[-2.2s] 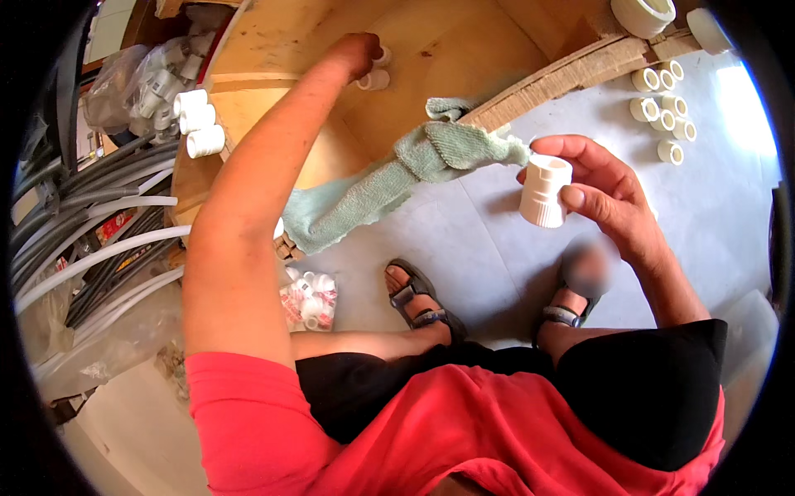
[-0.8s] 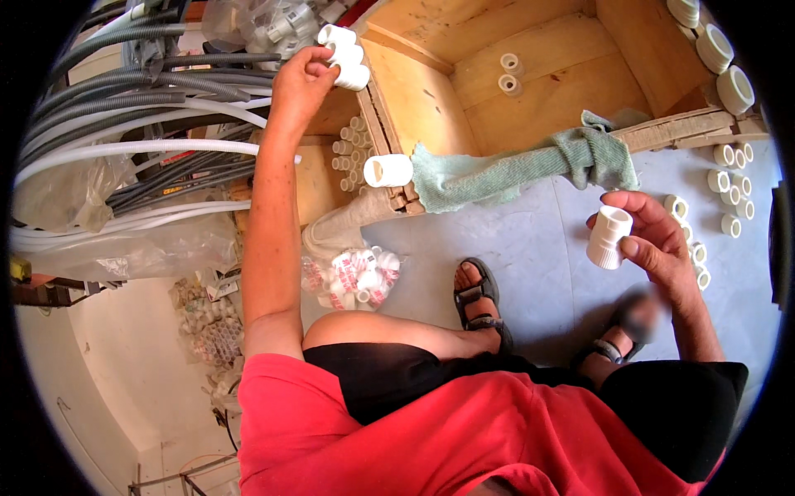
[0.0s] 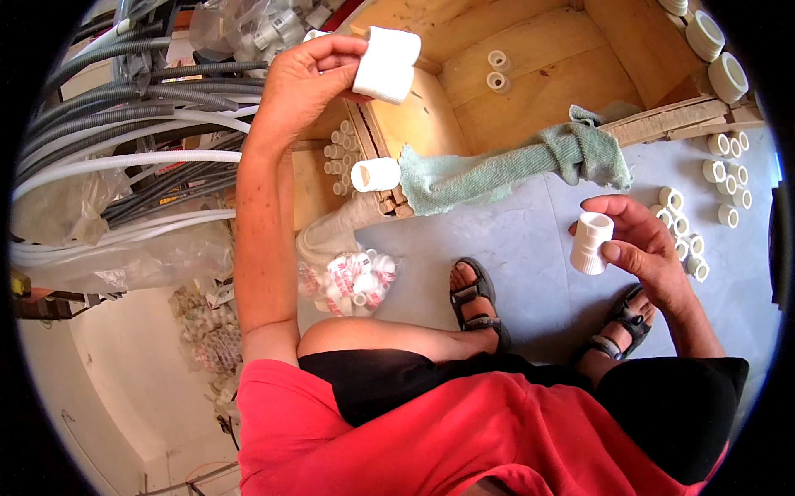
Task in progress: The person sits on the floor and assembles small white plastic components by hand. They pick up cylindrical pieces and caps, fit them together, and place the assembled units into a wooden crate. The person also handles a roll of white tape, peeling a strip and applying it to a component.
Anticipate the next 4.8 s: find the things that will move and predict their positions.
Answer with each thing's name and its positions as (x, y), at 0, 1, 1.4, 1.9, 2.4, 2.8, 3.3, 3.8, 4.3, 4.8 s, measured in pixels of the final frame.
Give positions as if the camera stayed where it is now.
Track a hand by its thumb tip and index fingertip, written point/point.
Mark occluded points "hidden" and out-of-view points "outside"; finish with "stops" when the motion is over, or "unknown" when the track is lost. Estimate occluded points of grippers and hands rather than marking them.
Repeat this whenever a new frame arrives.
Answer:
white ribbed pipe adapter: (591, 243) (593, 249) (593, 252) (601, 249) (607, 241) (612, 235) (597, 246) (591, 255) (592, 250) (618, 244)
pair of white pipe fittings: (386, 64) (444, 91) (450, 91) (455, 58) (463, 63) (462, 72) (472, 68) stops
white pipe fitting: (316, 36) (316, 36) (316, 36) (316, 36) (316, 36) (316, 36) (316, 36) (322, 43) (478, 15) (529, 49)
left hand: (363, 61)/(372, 48) (410, 83)/(425, 60) (419, 83)/(434, 63) (432, 52)/(444, 41) (451, 56)/(458, 46) (447, 62)/(454, 52) (464, 19)/(466, 16) (319, 46)/(308, 40) (456, 11)/(452, 6) (527, 45)/(518, 49)

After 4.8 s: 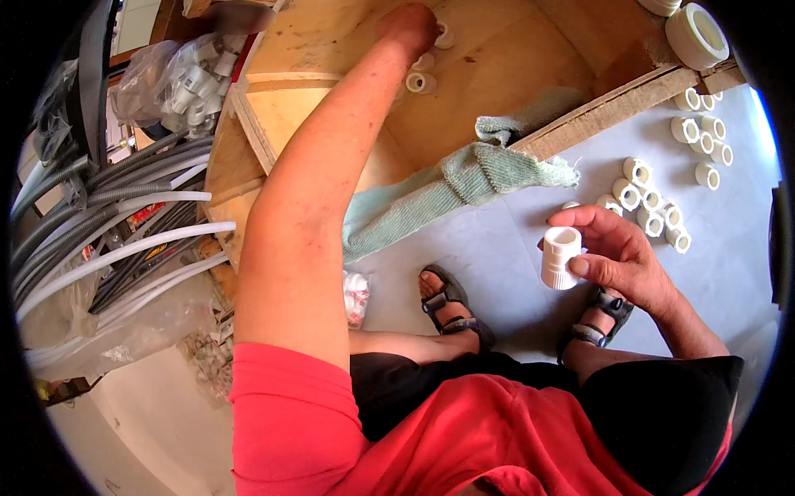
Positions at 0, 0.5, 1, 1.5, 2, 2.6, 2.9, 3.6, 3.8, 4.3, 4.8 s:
white ribbed pipe adapter: (560, 258) (533, 273) (509, 290) (516, 290) (551, 274) (538, 273) (534, 288) (550, 291) (550, 289) (544, 281) (550, 260)
white pipe fitting: (347, 205) (347, 205) (290, 244) (360, 109) (436, 71) (429, 67) stops
white pipe fitting: (697, 36) (697, 36) (697, 36) (697, 36) (697, 36) (697, 36) (697, 36) (684, 38) (662, 32) outside (396, 28)
left hand: (437, 30)/(429, 37) (330, 48)/(337, 38) (296, 252)/(289, 220) (360, 109)/(364, 87) (434, 72)/(435, 56) (439, 33)/(442, 9) outside (649, 29)/(656, 12) (620, 19)/(618, 5) outside (389, 27)/(382, 26)
right hand: (573, 270)/(554, 222) (543, 286)/(520, 239) (521, 304)/(504, 253) (528, 304)/(510, 253) (563, 287)/(543, 238) (550, 283)/(528, 238) (546, 297)/(524, 252) (562, 300)/(541, 256) (560, 300)/(539, 255) (555, 291)/(536, 245) (562, 269)/(543, 227)

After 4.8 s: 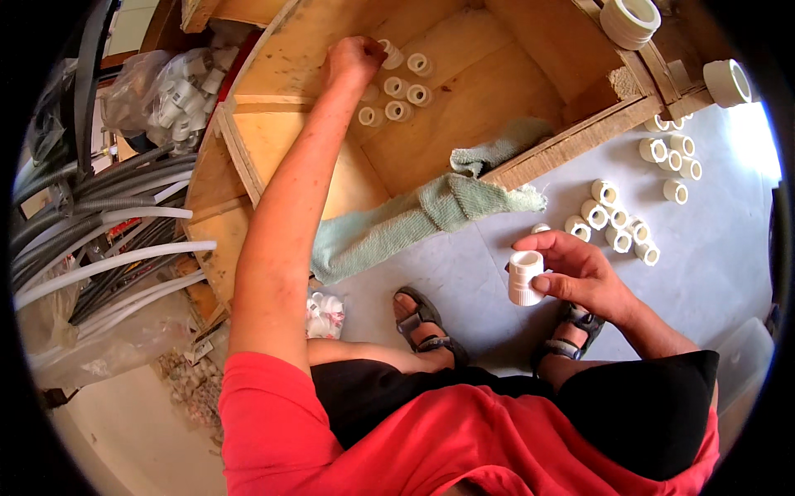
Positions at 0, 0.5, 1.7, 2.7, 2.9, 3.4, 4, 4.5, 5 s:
white ribbed pipe adapter: (525, 278) (526, 267) (528, 293) (504, 292) (503, 290) (508, 284) (518, 290) (530, 295) (520, 296)
white pipe fitting: (630, 20) (630, 20) (632, 23) (404, 45) (368, 74) (418, 133) (412, 136) stops
white pipe fitting: outside outside outside outside outside outside outside outside (556, 20)
left hand: (383, 53)/(376, 51) (383, 63)/(380, 65) (615, 31)/(612, 13) (385, 52)/(384, 46) (371, 75)/(366, 72) (412, 137)/(407, 134) (496, 6)/outside outside (531, 23)/(529, 9)
right hand: (536, 286)/(519, 248) (536, 277)/(520, 240) (537, 304)/(519, 261) (514, 302)/(497, 264) (514, 298)/(497, 259) (517, 293)/(500, 254) (527, 299)/(508, 261) (538, 304)/(520, 264) (529, 305)/(510, 266)

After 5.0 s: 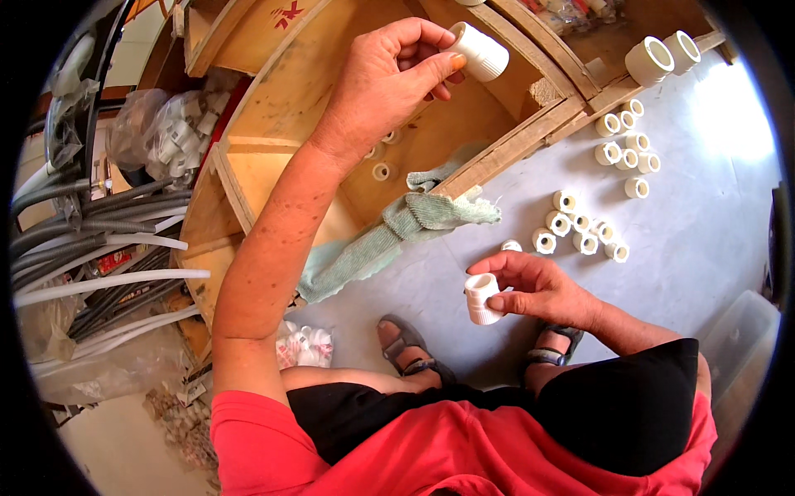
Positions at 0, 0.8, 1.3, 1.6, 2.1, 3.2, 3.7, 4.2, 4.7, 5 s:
white ribbed pipe adapter: (483, 299) (487, 285) (486, 285) (489, 287) (490, 294) (492, 282) (491, 282) (489, 288) (484, 292) (481, 294)
white pipe fitting: (477, 52) (445, 91) (429, 119) stops
white pipe fitting: outside outside outside outside (457, 6) (419, 88) stops
left hand: (459, 59)/(459, 47) (436, 95)/(434, 90) (418, 63)/(418, 49) (460, 2)/outside (438, 16)/(434, 3) (414, 88)/(415, 86) (402, 64)/(402, 55) outside outside outside
right hand: (492, 305)/(472, 273) (496, 292)/(477, 261) (495, 290)/(477, 261) (499, 294)/(480, 262) (499, 301)/(480, 268) (502, 288)/(484, 258) (501, 288)/(483, 259) (498, 295)/(480, 264) unknown

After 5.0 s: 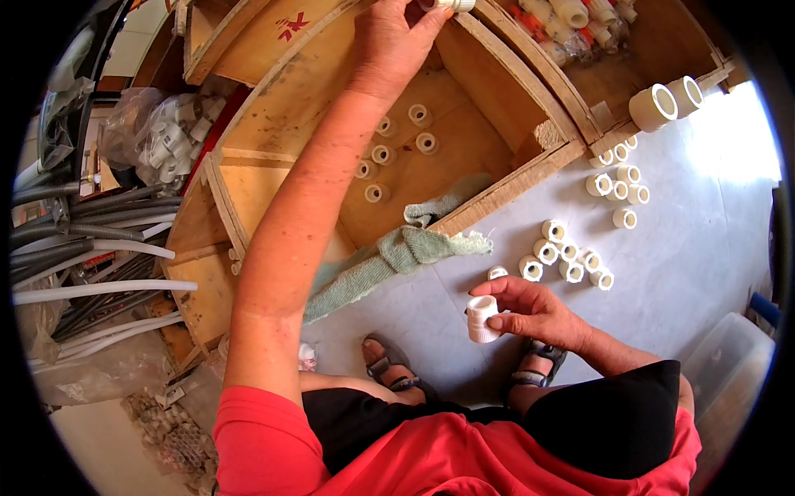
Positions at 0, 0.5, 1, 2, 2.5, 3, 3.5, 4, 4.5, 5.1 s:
white ribbed pipe adapter: (471, 322) (466, 325) (465, 324) (464, 322) (471, 322) (479, 317) (474, 318) (448, 324) (450, 321) (450, 310)
white pipe fitting: (455, 5) (432, 63) (404, 141) (408, 178) stops
white pipe fitting: hidden hidden hidden hidden outside (410, 15) (413, 42) (391, 126) (400, 138) (392, 197)
left hand: (446, 10)/(435, 5) (416, 70)/(415, 66) (398, 144)/(398, 137) (403, 102)/(402, 100) (398, 1)/outside outside (390, 30)/(394, 32) (378, 121)/(382, 126) (385, 130)/(390, 132) (361, 158)/(370, 163)

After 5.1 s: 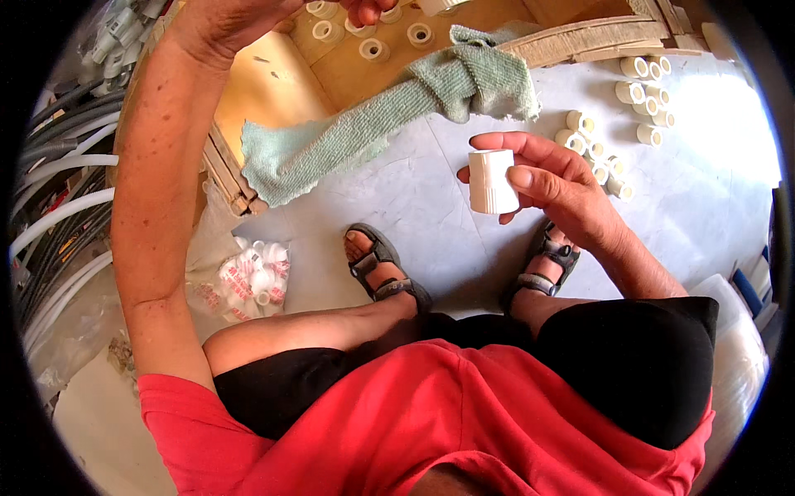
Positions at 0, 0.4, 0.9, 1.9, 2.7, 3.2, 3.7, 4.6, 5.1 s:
white ribbed pipe adapter: (493, 181) (497, 191) (508, 177) (507, 208) (520, 191) (514, 192) (520, 199) (535, 215) (539, 212)
white pipe fitting: (440, 5) (447, 117) (456, 148) outside outside (413, 3) outside hidden hidden
left hand: outside (419, 86)/(421, 88) (450, 126)/(431, 123) outside (414, 13)/(414, 2) (409, 16)/(417, 5) outside unknown
right hand: (520, 171)/(479, 144) (525, 186)/(479, 149) (538, 172)/(492, 128) (542, 205)/(489, 152) (540, 190)/(504, 150) (532, 193)/(497, 151) (536, 200)/(502, 159) (550, 216)/(516, 177) (555, 215)/(521, 176)

